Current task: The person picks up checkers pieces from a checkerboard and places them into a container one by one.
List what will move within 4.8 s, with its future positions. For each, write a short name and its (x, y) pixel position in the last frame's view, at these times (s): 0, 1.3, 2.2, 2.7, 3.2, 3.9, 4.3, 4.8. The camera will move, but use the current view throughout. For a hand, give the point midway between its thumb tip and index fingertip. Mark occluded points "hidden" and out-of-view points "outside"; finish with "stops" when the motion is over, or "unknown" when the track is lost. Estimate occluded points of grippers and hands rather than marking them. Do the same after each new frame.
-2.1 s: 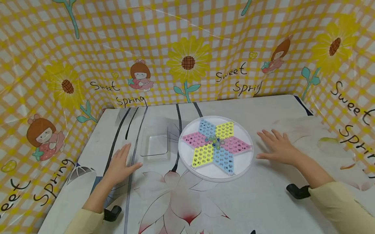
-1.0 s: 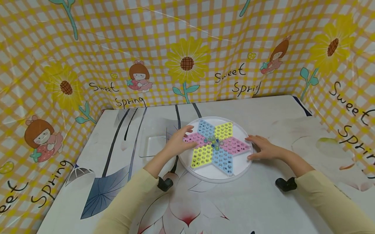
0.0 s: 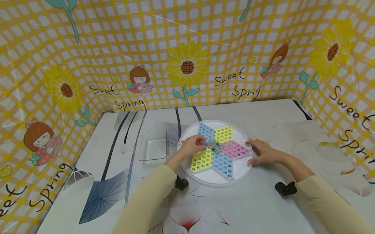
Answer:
light blue glass marble: (206, 144) (206, 145) (196, 133) (187, 130) (174, 130) (158, 133) (153, 135) (148, 139)
left hand: (216, 144) (216, 146) (210, 134) (198, 131) (186, 130) (170, 133) (164, 136) (160, 140)

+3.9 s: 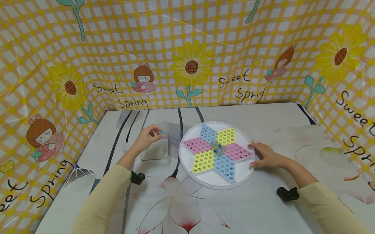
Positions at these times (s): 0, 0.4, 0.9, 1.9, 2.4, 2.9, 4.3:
light blue glass marble: (161, 133) (155, 134) (150, 138) hidden hidden (161, 143) (161, 143)
left hand: (173, 133) (167, 136) (162, 140) (167, 136) (186, 132) (205, 135) (222, 145)

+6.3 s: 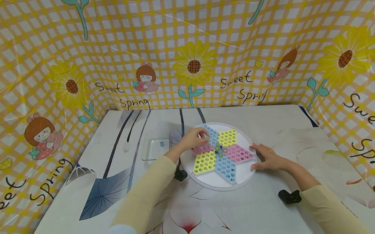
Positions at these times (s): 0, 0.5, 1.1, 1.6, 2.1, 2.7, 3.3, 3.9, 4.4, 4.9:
pale green glass marble: (207, 136) (197, 130) (186, 126) (177, 126) (167, 126) (159, 128) (154, 133) (157, 141) stops
left hand: (218, 138) (208, 130) (197, 128) (188, 127) (179, 127) (171, 129) (166, 133) (165, 135) (170, 132) (190, 131)

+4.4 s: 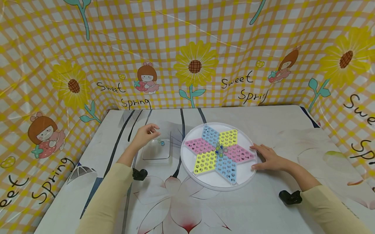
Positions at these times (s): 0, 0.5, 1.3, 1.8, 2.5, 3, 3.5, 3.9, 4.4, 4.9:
dark blue glass marble: (217, 152) (217, 152) (217, 152) (217, 152) (217, 152) (217, 152) (216, 152) (215, 150) (211, 147) (205, 142)
left hand: (170, 131) (190, 131) (217, 143) (222, 148) (226, 152) (227, 153) (226, 153) (225, 152) (221, 149) (216, 144)

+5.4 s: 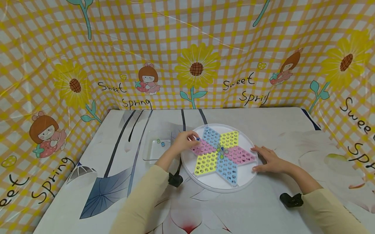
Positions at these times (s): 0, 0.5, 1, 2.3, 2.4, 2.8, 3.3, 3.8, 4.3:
dark blue glass marble: (198, 138) (186, 133) (174, 131) (161, 136) (160, 136) (157, 159) stops
left hand: (208, 140) (197, 134) (186, 133) (171, 137) (171, 137) (170, 137) (175, 135) (195, 137) (215, 145)

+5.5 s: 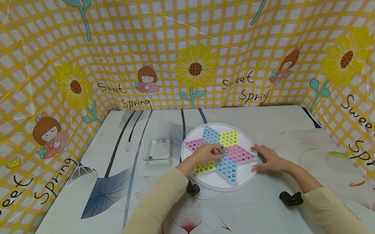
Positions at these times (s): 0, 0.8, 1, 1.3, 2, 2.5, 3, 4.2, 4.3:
yellow-green glass marble: (221, 156) (222, 156) (221, 156) (220, 156) (215, 153) (208, 148) (200, 145) (178, 136) (177, 136)
left hand: (232, 156) (231, 158) (231, 158) (230, 157) (225, 153) (218, 149) (210, 145) (189, 136) (187, 136)

